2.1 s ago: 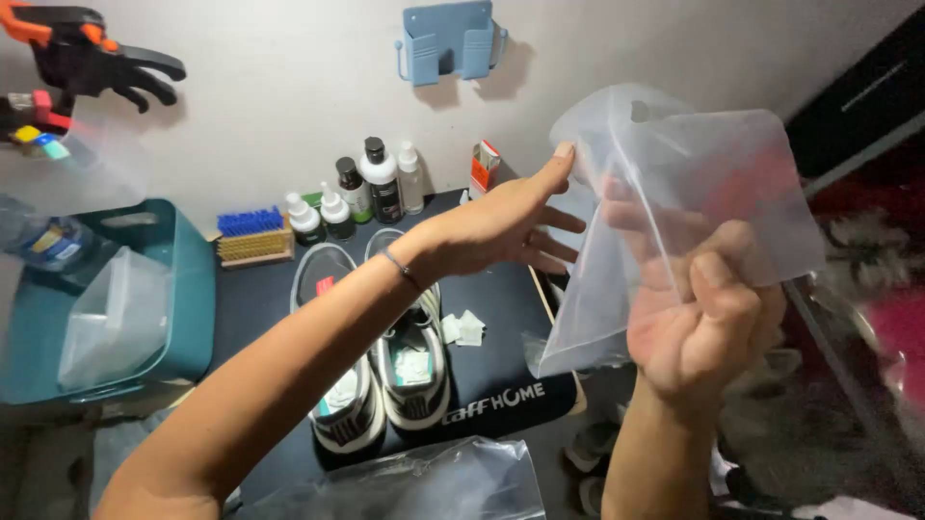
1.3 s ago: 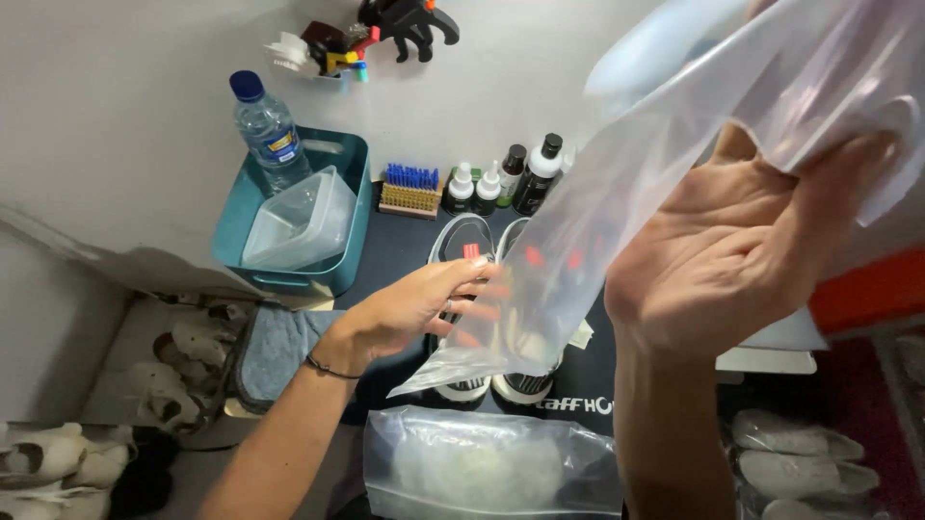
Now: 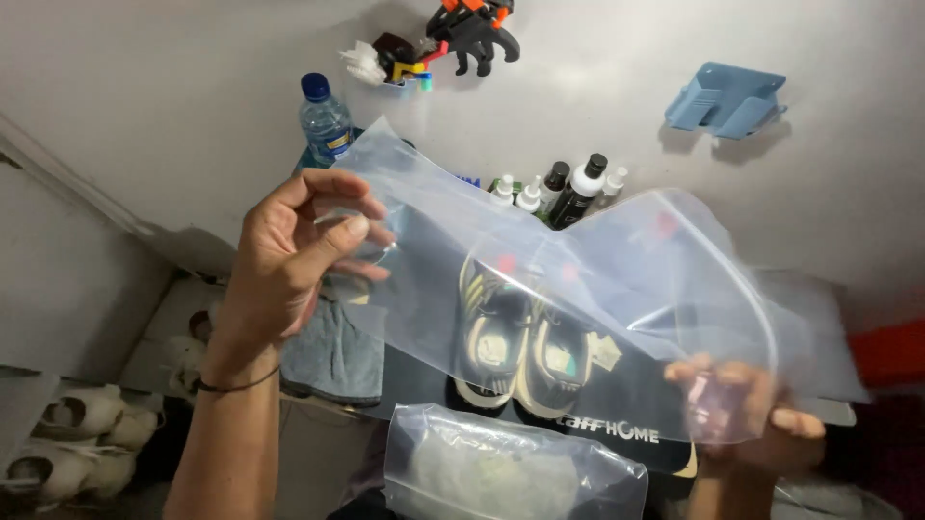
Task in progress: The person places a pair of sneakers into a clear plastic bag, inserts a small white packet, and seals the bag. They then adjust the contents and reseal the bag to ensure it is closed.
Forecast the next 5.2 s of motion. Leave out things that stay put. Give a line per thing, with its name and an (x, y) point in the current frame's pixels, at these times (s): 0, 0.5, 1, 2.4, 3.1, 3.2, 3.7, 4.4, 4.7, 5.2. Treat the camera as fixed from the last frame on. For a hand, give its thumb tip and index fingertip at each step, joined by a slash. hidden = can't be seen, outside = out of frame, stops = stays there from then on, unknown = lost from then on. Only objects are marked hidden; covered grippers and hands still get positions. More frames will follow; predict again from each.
large clear plastic zip bag: (542, 289) (433, 275) (416, 286) (408, 269) stops
clear bag of white packets: (506, 474) (506, 474) (506, 474) (503, 482) (499, 481) (502, 481) (495, 479) (538, 516) (595, 519) (793, 433)
left hand: (363, 225)/(363, 196) (292, 243)/(300, 221) (277, 237)/(275, 218) outside/(542, 424) outside/(539, 429) outside/(540, 428) outside/(551, 450) outside/(571, 426) outside/(603, 411) (878, 413)/(754, 347)
right hand: (779, 425)/(747, 441) (664, 357)/(606, 367) (586, 341)/(603, 383) (602, 509)/(610, 439) (607, 494)/(591, 459) outside/(585, 454) (583, 488)/outside outside/(605, 499) outside/(739, 515) (853, 487)/(843, 463)

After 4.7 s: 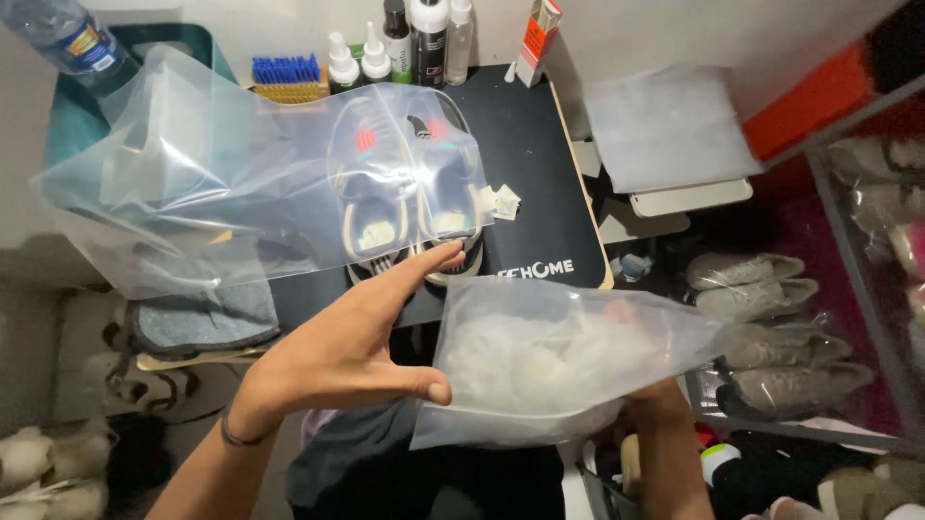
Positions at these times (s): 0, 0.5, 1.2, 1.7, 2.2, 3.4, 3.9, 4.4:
large clear plastic zip bag: (260, 185) (260, 185) (260, 185) (260, 185) (260, 185) (260, 185) (260, 185) (290, 207)
clear bag of white packets: (542, 364) (696, 215) (716, 156) (715, 106) (691, 117) (665, 114) stops
left hand: (454, 397)/(457, 245) (720, 140)/(619, 136) (694, 116)/(637, 140) (709, 78)/(655, 100) (676, 105)/(631, 119) (697, 89)/(691, 98) (418, 165)/(399, 160) (379, 235)/(352, 186)
right hand: (666, 335)/(658, 311) (749, 250)/(741, 233) (755, 148)/(760, 142) (751, 90)/(784, 78) (753, 111)/(776, 114) (706, 93)/(691, 120) (511, 155)/(499, 158) (448, 147)/(450, 169)

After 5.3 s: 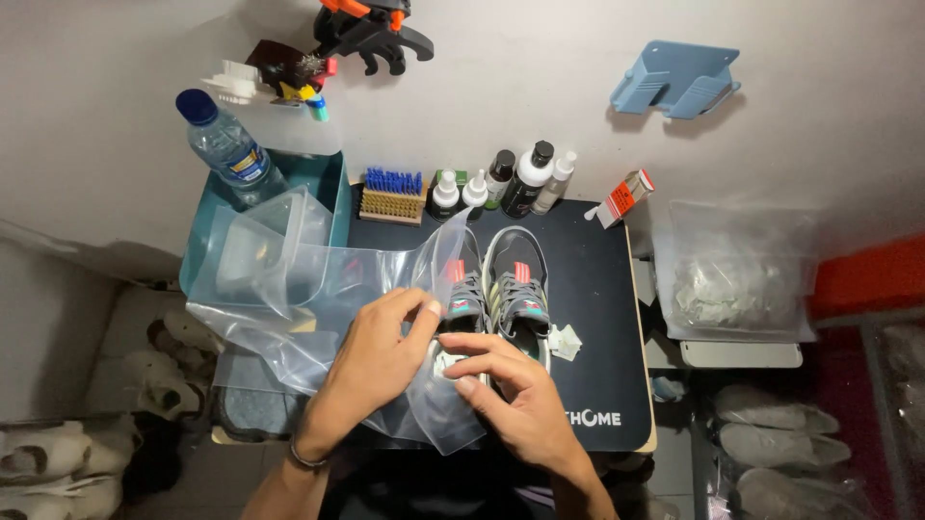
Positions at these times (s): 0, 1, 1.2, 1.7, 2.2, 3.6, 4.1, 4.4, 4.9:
large clear plastic zip bag: (347, 318) (344, 337) (339, 333) (343, 332) (342, 324) (335, 318) (349, 322) (362, 326) (370, 335)
left hand: (432, 306)/(436, 330) (460, 322)/(431, 331) (424, 312)/(407, 335) (432, 317)/(413, 322) (449, 302)/(432, 334) (450, 292)/(434, 314) (459, 285)/(450, 293) (458, 242)/(458, 262) (460, 239)/(456, 259)
right hand: (460, 380)/(443, 378) (448, 327)/(457, 337) (462, 319)/(472, 327) (450, 314)/(450, 317) (451, 311)/(448, 314) (468, 305)/(477, 310) (469, 306)/(461, 304) (474, 311)/(463, 276) (469, 315)/(463, 272)

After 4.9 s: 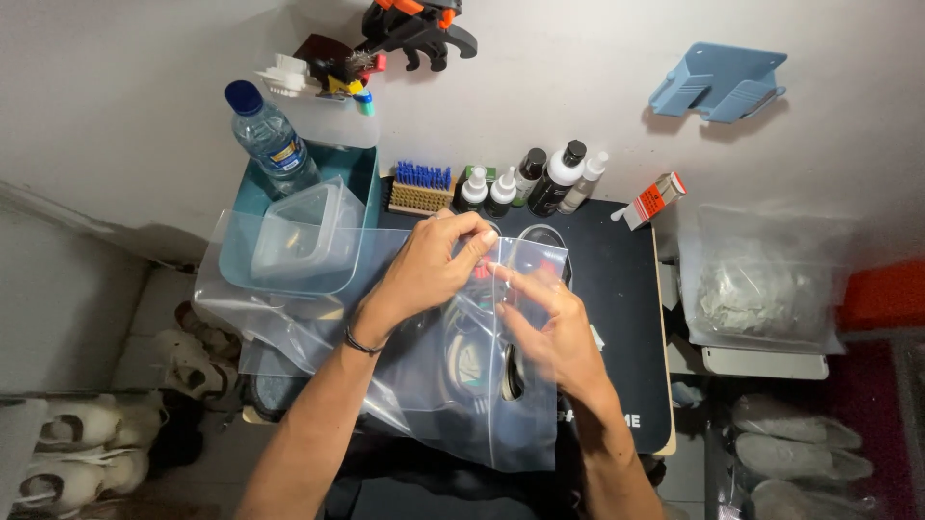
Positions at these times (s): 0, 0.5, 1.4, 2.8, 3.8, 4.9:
large clear plastic zip bag: (390, 325) (391, 328) (387, 328) (390, 324) (405, 322) (414, 315)
left hand: (496, 234)/(489, 254) (487, 230)/(484, 257) (491, 248)/(488, 261) (476, 199)/(477, 214) (465, 171)/(466, 183) (462, 168)/(454, 188)
right hand: (499, 310)/(495, 267) (507, 320)/(491, 267) (492, 319)/(491, 251) (515, 340)/(472, 328) (558, 379)/(509, 387) (559, 378)/(539, 412)

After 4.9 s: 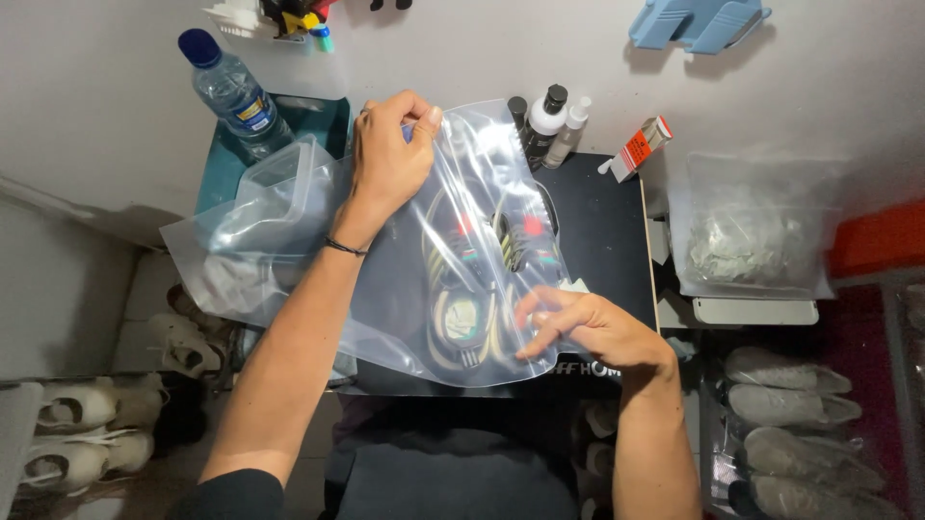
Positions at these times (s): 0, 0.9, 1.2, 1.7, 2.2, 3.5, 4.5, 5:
large clear plastic zip bag: (390, 267) (382, 278) (390, 285) (353, 266) (332, 262) (342, 273) (347, 276) (343, 280)
gray striped sneaker: (529, 267) (529, 267) (529, 267) (529, 267) (529, 267) (557, 252) (594, 220) (559, 190)
left hand: (433, 113)/(426, 136) (452, 139)/(452, 155) (446, 154)/(443, 136) (478, 259)/(463, 241) (411, 241)/(408, 232) (428, 256)/(428, 247) (435, 261)/(434, 247) (427, 262)/(429, 251)
right hand: (540, 322)/(521, 356) (512, 294)/(497, 252) (490, 281)/(494, 231) (477, 271)/(477, 235) (493, 266)/(490, 235) (566, 308)/(583, 299) (633, 271)/(683, 229) (464, 353)/(476, 311)

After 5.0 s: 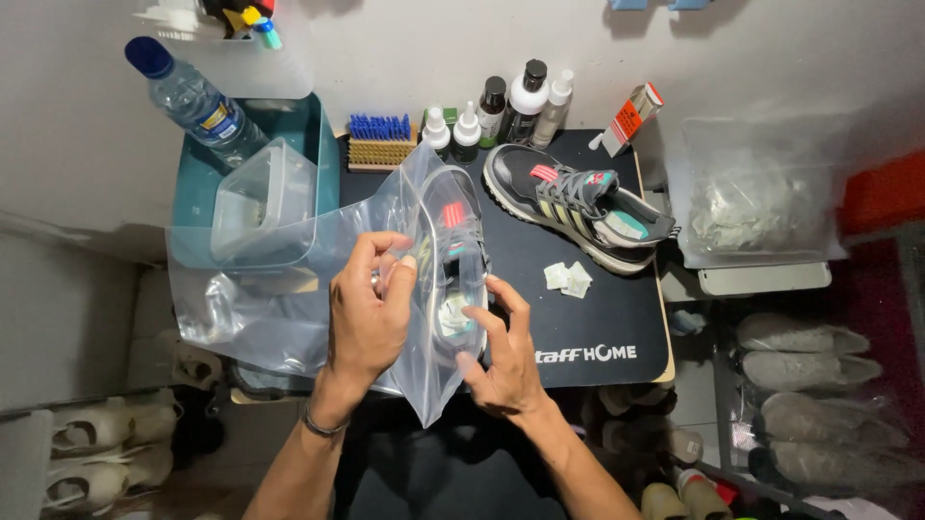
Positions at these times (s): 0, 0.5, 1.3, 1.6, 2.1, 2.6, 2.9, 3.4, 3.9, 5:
large clear plastic zip bag: (318, 292) (322, 295) (326, 292) (332, 284) (335, 293) (345, 295) (354, 294) (367, 282) (367, 288) (388, 296)
gray striped sneaker: (455, 267) (469, 260) (601, 236) (596, 230) (604, 244) (664, 252) (669, 257) (567, 286) (525, 315) (471, 329)
left hand: (406, 265)/(407, 252) (408, 269)/(410, 257) (417, 264)/(419, 253) (419, 259)/(421, 249) (432, 263)/(432, 238) (459, 266)/(450, 224) (480, 271)/(466, 223) (491, 265)/(496, 214) (504, 268)/(516, 217) (600, 334)/(612, 265)
right hand: (455, 355)/(465, 309) (454, 345)/(523, 273) (668, 243)/(711, 187) (656, 231)/(671, 185) (666, 252)/(675, 222) (789, 311)/(791, 232) (802, 302)/(811, 227) (636, 311)/(641, 246) (600, 359)/(607, 286) (565, 350)/(573, 296)

